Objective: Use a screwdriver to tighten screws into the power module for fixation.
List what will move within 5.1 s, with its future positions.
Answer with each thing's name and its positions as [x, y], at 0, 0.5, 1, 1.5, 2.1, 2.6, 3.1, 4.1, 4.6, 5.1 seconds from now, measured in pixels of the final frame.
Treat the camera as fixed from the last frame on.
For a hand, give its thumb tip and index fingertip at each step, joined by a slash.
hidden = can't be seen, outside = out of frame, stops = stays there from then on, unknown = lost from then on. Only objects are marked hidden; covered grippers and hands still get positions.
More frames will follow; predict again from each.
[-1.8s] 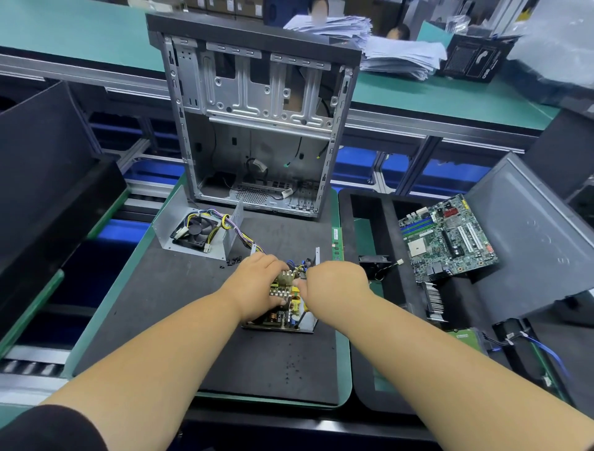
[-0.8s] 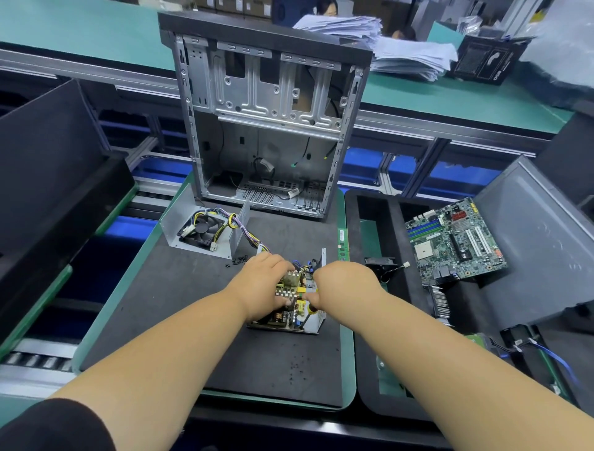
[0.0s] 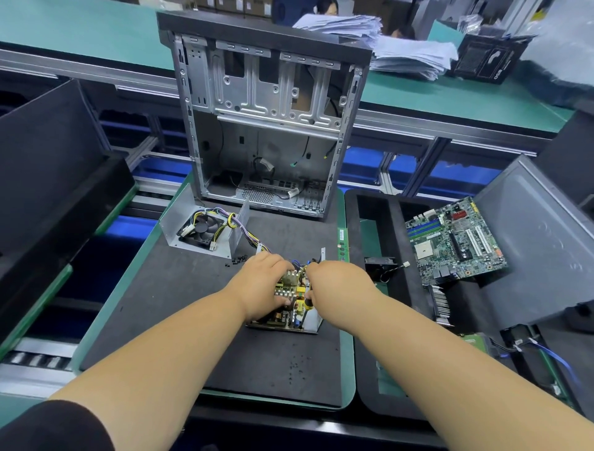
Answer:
yellow and black screwdriver: [308, 294] [305, 289] [314, 266] [263, 222] [254, 220] [250, 218] [257, 205] [235, 227] [291, 283] [292, 291]
small black screw: hidden hidden hidden hidden hidden [226, 261] [220, 221] [215, 239] [249, 287] [249, 292]
left hand: [291, 299]/[294, 263] [292, 299]/[294, 263] [283, 278]/[287, 244] [201, 256]/[209, 247] [222, 265]/[227, 258] [224, 263]/[225, 261] [216, 226]/[217, 225] [210, 242]/[214, 238] [246, 285]/[250, 288] [244, 294]/[248, 292]
right hand: [311, 285]/[313, 276] [310, 285]/[311, 281] [313, 251]/[324, 252] [273, 211]/[277, 221] [263, 209]/[265, 216] [259, 208]/[260, 214] [273, 196]/[269, 199] [251, 217]/[248, 220] [310, 278]/[306, 278] [313, 280]/[311, 287]

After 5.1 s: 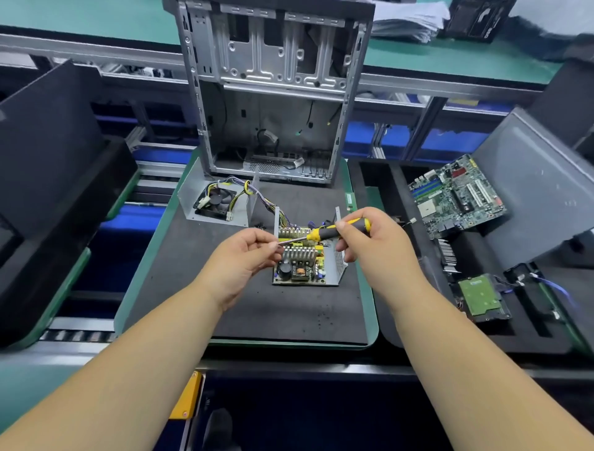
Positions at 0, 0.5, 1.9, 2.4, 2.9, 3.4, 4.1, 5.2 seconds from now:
yellow and black screwdriver: [323, 233] [306, 255] [280, 258] [279, 257] [286, 259] [290, 263] [317, 267] [334, 276]
small black screw: [278, 244] [275, 273] hidden hidden hidden hidden hidden [292, 283]
left hand: [274, 246]/[277, 243] [255, 285]/[263, 256] [273, 283]/[269, 260] [273, 282]/[270, 260] [273, 282]/[270, 260] [274, 283]/[270, 259] [252, 279]/[264, 280] [288, 288]/[293, 282]
right hand: [341, 222]/[340, 228] [316, 243]/[317, 247] [279, 247]/[295, 245] [273, 244]/[288, 236] [286, 253]/[292, 247] [294, 258]/[294, 255] [326, 266]/[325, 262] [345, 274]/[343, 268]

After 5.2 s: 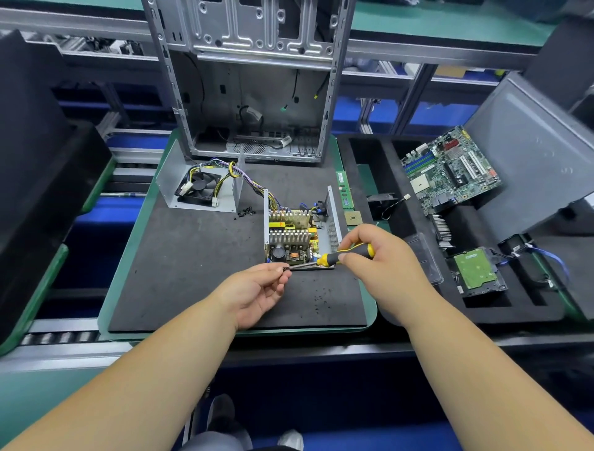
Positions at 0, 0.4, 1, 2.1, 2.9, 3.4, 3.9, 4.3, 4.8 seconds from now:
yellow and black screwdriver: [331, 259] [322, 264] [308, 254] [277, 245] [269, 248] [267, 249] [268, 247] [272, 249] [277, 245]
small black screw: [286, 269] [282, 273] [266, 268] [259, 262] hidden hidden hidden hidden hidden
left hand: [282, 274]/[288, 267] [278, 278]/[284, 273] [264, 278]/[267, 270] [269, 270]/[261, 257] stops
right hand: [343, 256]/[339, 250] [333, 265]/[330, 258] [315, 249]/[317, 245] [277, 244]/[275, 237] [275, 242]/[277, 235] [267, 246]/[274, 240] [265, 243]/[273, 233] [267, 234]/[294, 240] [269, 244]/[283, 230]

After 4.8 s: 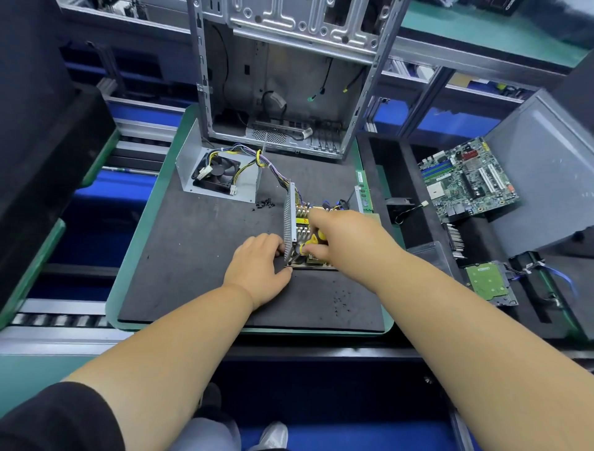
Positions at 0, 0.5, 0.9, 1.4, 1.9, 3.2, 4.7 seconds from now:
yellow and black screwdriver: [309, 245] [310, 243] [308, 246] [305, 240] [298, 242] [302, 245] [407, 218]
left hand: [288, 270]/[281, 254] [289, 270]/[282, 254] [289, 268]/[281, 254] [289, 268]/[281, 253] [289, 267]/[281, 253] [290, 267]/[282, 253] [284, 226]/[289, 211]
right hand: [301, 242]/[316, 230] [319, 234]/[323, 223] [309, 230]/[330, 231] [313, 231]/[315, 222] [296, 225]/[309, 219] [304, 224]/[318, 226] [400, 236]/[394, 228]

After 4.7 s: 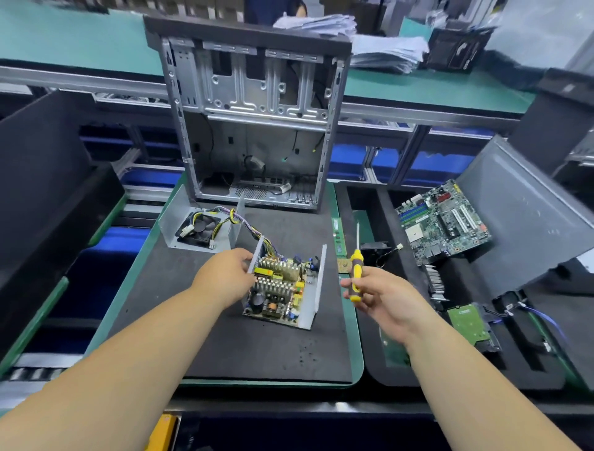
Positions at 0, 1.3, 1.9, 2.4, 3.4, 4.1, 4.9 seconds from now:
yellow and black screwdriver: [356, 265] [219, 211] [228, 223] [232, 250] [314, 237] [354, 243] [317, 212]
open power supply module with wires: [283, 287] [267, 290] [274, 287] [276, 289] [299, 279] [293, 278] [291, 280]
left hand: [249, 277]/[255, 262] [161, 254]/[166, 249] [201, 289]/[203, 293] [202, 304]/[205, 306] [265, 268]/[248, 251] [223, 254]/[234, 250] [228, 257]/[229, 258]
right hand: [350, 282]/[346, 275] [229, 214]/[225, 207] [235, 243]/[236, 239] [239, 266]/[251, 247] [316, 247]/[328, 250] [338, 244]/[354, 264] [318, 215]/[324, 209]

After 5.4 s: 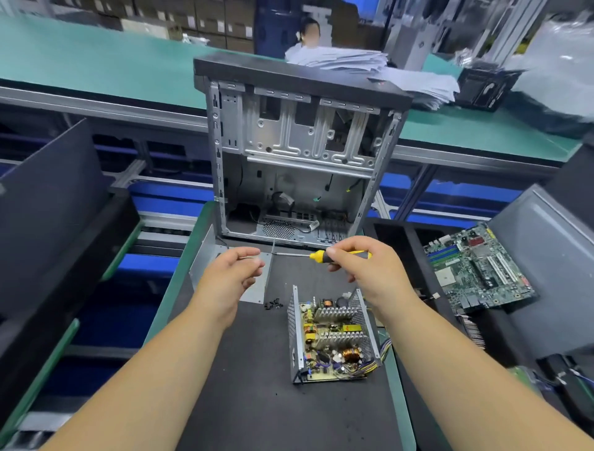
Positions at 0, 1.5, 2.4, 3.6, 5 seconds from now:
yellow and black screwdriver: [323, 256] [391, 308] [390, 343] [354, 308] [352, 361]
small black screw: [260, 255] [332, 315] [310, 353] [295, 308] [322, 387]
left hand: [260, 261]/[257, 254] [326, 318]/[334, 315] [300, 357]/[310, 350] [289, 308]/[294, 308] [307, 392]/[286, 331]
right hand: [329, 248]/[330, 252] [404, 299]/[404, 303] [405, 333]/[409, 340] [375, 301]/[371, 301] [358, 353]/[361, 352]

